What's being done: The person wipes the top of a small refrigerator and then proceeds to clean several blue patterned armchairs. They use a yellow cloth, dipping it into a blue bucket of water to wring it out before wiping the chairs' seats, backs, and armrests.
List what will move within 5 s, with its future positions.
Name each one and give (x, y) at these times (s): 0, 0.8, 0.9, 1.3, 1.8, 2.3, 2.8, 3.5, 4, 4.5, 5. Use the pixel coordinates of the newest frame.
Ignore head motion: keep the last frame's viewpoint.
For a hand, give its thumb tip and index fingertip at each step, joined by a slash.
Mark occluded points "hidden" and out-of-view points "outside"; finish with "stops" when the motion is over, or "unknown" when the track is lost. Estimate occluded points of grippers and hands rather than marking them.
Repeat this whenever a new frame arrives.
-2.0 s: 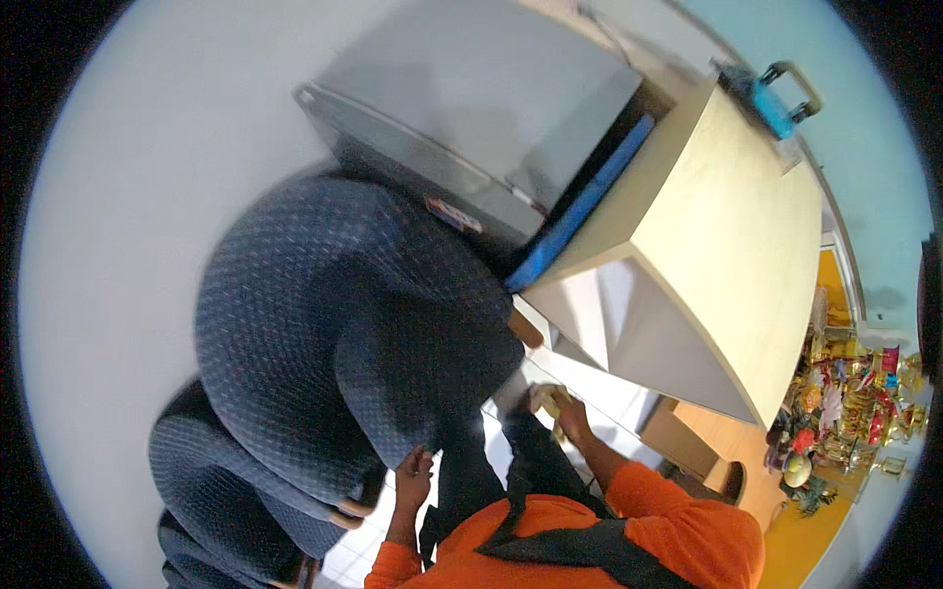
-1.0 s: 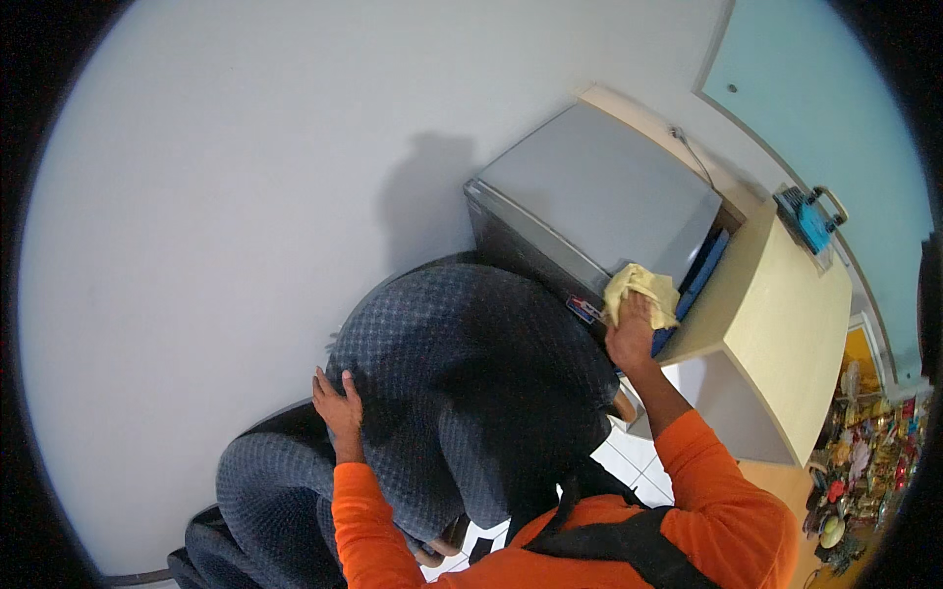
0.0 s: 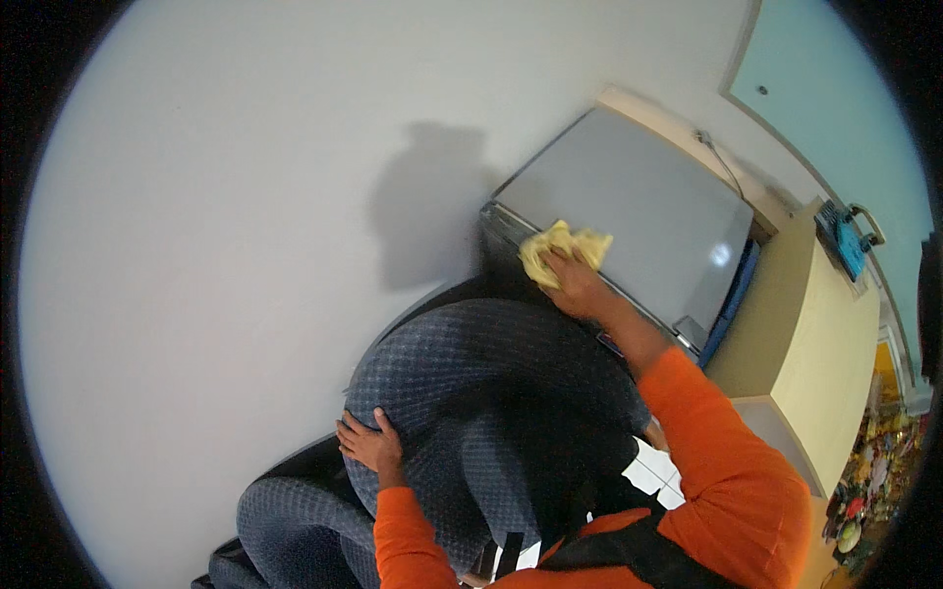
yellow cloth: (561, 249) (519, 207) (512, 199) (567, 250) (683, 340) (710, 302) (732, 229) (670, 149) (609, 119) (523, 188) (556, 200)
left hand: (377, 410)/(343, 413) (379, 408)/(345, 413) (378, 408)/(343, 412) (379, 408)/(344, 411) (376, 406)/(341, 408) (356, 390)/(334, 401) (349, 396)/(330, 408) (344, 400)/(329, 409) (345, 396)/(327, 405) (348, 388)/(331, 398) (341, 350)/(323, 360)
right hand: (540, 285)/(542, 252) (497, 239)/(502, 229) (489, 236)/(495, 219) (575, 299)/(572, 283) (673, 363)/(684, 365) (668, 302)/(693, 295) (722, 212)/(732, 236) (642, 141)/(654, 152) (585, 130)/(598, 138) (510, 221)/(506, 209) (558, 244)/(556, 227)

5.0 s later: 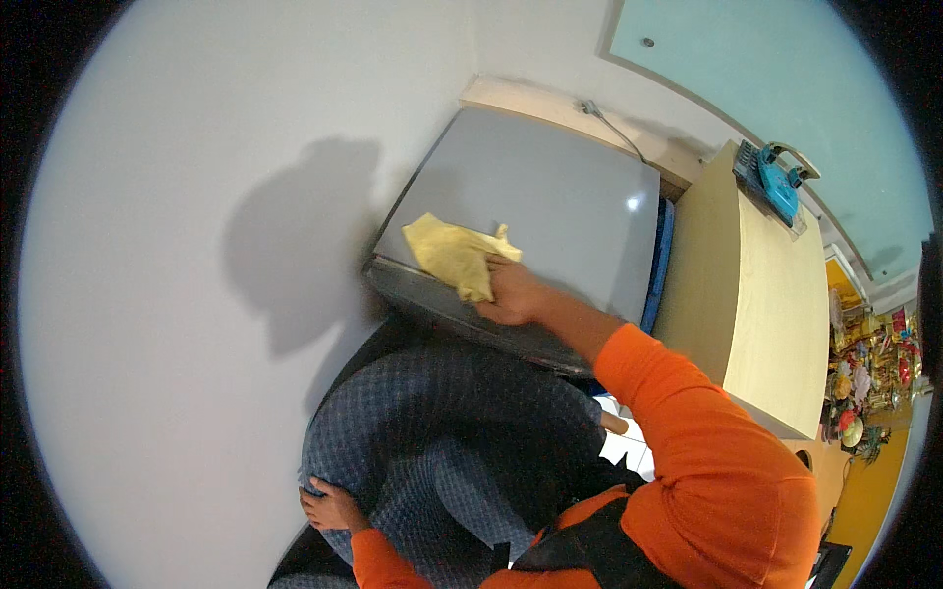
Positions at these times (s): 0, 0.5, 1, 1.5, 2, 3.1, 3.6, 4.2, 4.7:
yellow cloth: (458, 253) (580, 275) (634, 198) (632, 201) (604, 278) (402, 236) (507, 292) (394, 242) (422, 255)
left hand: (312, 479)/(300, 492) (309, 440)/(295, 453) (308, 446)/(295, 459) (306, 446)/(291, 459) (309, 438)/(293, 453) stops
right hand: (477, 303)/(469, 283) (579, 307)/(595, 293) (611, 186)/(632, 197) (628, 200)/(638, 202) (615, 277)/(620, 280) (414, 279)/(395, 263) (537, 328)/(519, 315) (406, 262)/(386, 247) (443, 279)/(431, 262)

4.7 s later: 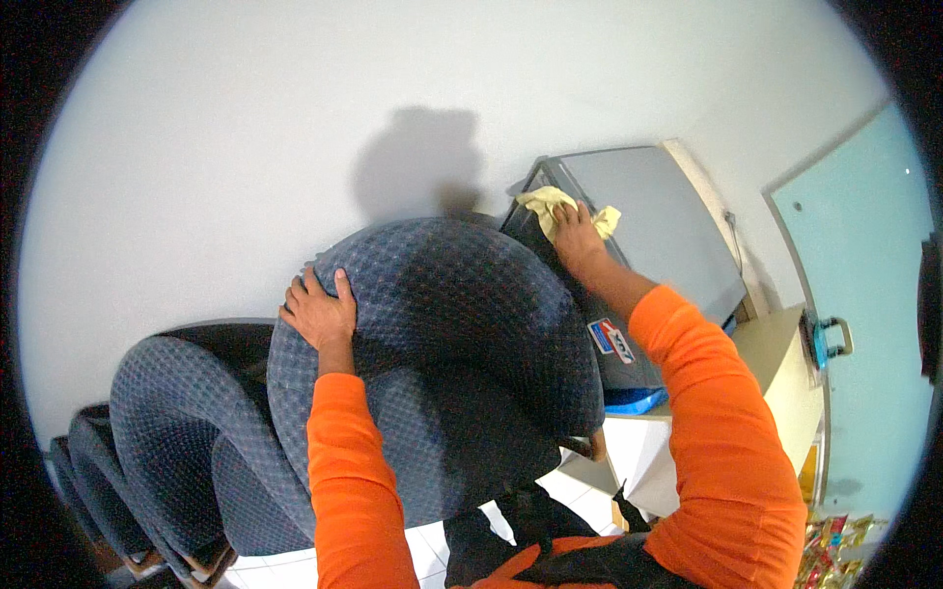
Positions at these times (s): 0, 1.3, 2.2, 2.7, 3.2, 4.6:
yellow cloth: (560, 211) (544, 489) (519, 508) (432, 557) hidden hidden
left hand: (341, 272)/(307, 268) (419, 578)/(402, 578) outside outside outside outside
right hand: (562, 241)/(560, 222) (542, 496)/(538, 479) (512, 511)/(502, 502) (423, 562)/(421, 552) (348, 531)/(341, 520) (191, 557)/(192, 550)

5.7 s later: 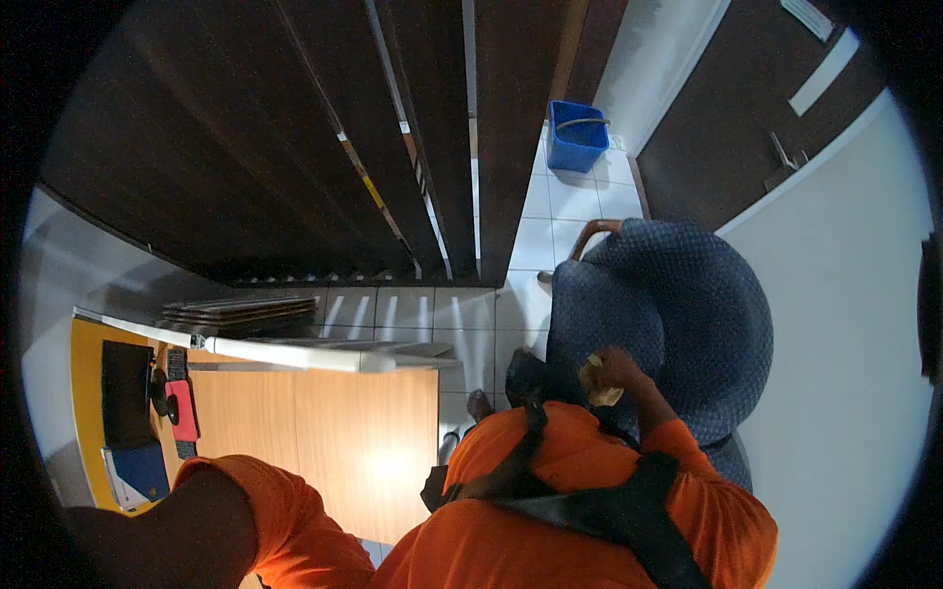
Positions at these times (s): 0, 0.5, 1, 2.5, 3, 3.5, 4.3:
yellow cloth: (597, 381) (609, 293) (615, 294) (611, 185) (600, 146) (604, 135) (610, 118)
right hand: (592, 372)/(593, 362) (606, 286)/(603, 281) (609, 284)/(608, 281) (619, 159)/(611, 167) (606, 135)/(603, 135) (610, 124)/(610, 128) (614, 109)/(610, 109)

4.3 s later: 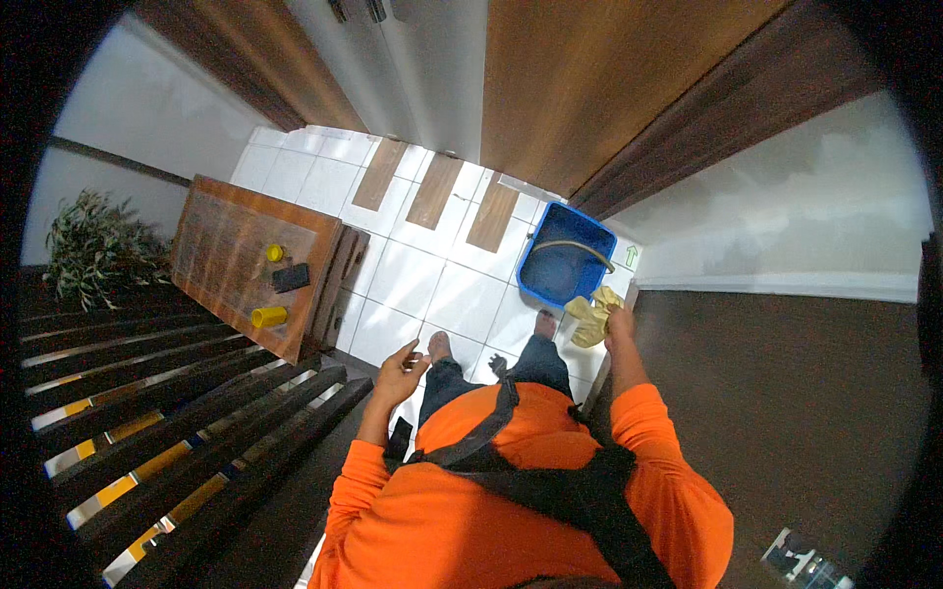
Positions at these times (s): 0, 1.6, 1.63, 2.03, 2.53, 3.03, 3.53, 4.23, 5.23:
yellow cloth: (592, 315) (559, 290) (559, 292) (552, 291) (556, 300) (559, 309) (549, 312) hidden (577, 233)
left hand: (428, 359)/(416, 340) (527, 399)/(514, 387) (528, 398)/(514, 387) (528, 405)/(516, 391) (532, 393)/(516, 390) (533, 394)/(516, 391) (534, 399)/(519, 395) (532, 399)/(518, 392) (493, 433)/(482, 438)
right hand: (606, 305)/(606, 296) (564, 288)/(568, 277) (559, 291)/(563, 279) (548, 294)/(554, 290) (549, 308)/(551, 297) (554, 314)/(555, 298) (548, 303)/(553, 298) (539, 304)/(544, 302) (563, 228)/(570, 228)

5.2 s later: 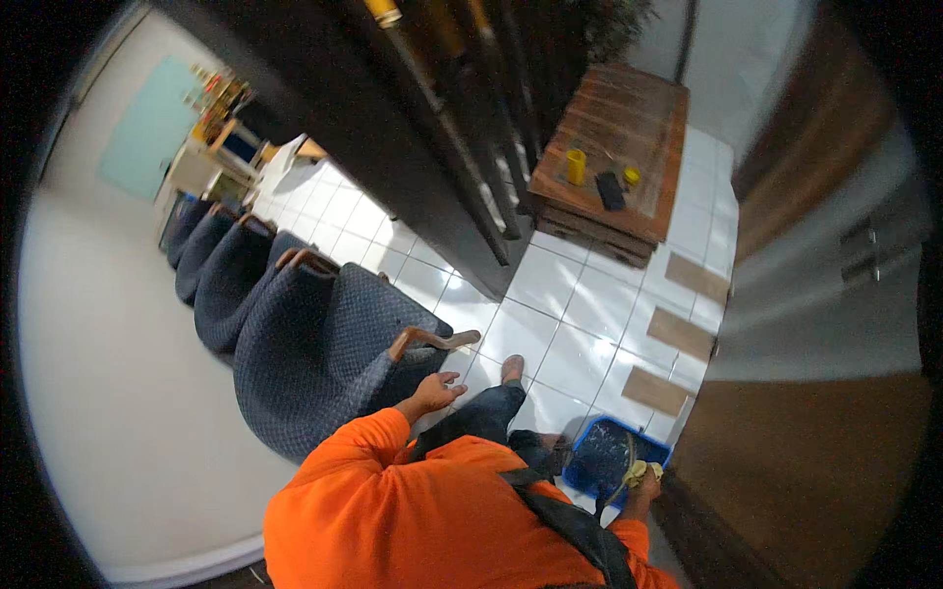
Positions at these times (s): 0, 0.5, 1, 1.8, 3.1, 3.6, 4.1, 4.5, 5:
yellow cloth: (641, 474) (577, 312) (439, 285) (324, 344) (269, 285) (243, 285) (257, 263) (293, 237) (256, 200)
left hand: (465, 388)/(457, 375) (453, 323)/(451, 321) (422, 292)/(432, 293) (300, 384)/(307, 378) (238, 284)/(238, 287) (225, 308)/(222, 312) (233, 323)/(236, 335) (278, 320)/(284, 330) (321, 319)/(329, 332)
right hand: (648, 461)/(646, 468) (596, 292)/(573, 296) (431, 273)/(439, 282) (283, 302)/(305, 334) (295, 282)/(295, 290) (255, 265)/(258, 272) (250, 259)/(247, 271) (280, 231)/(278, 243) (249, 205)/(250, 209)

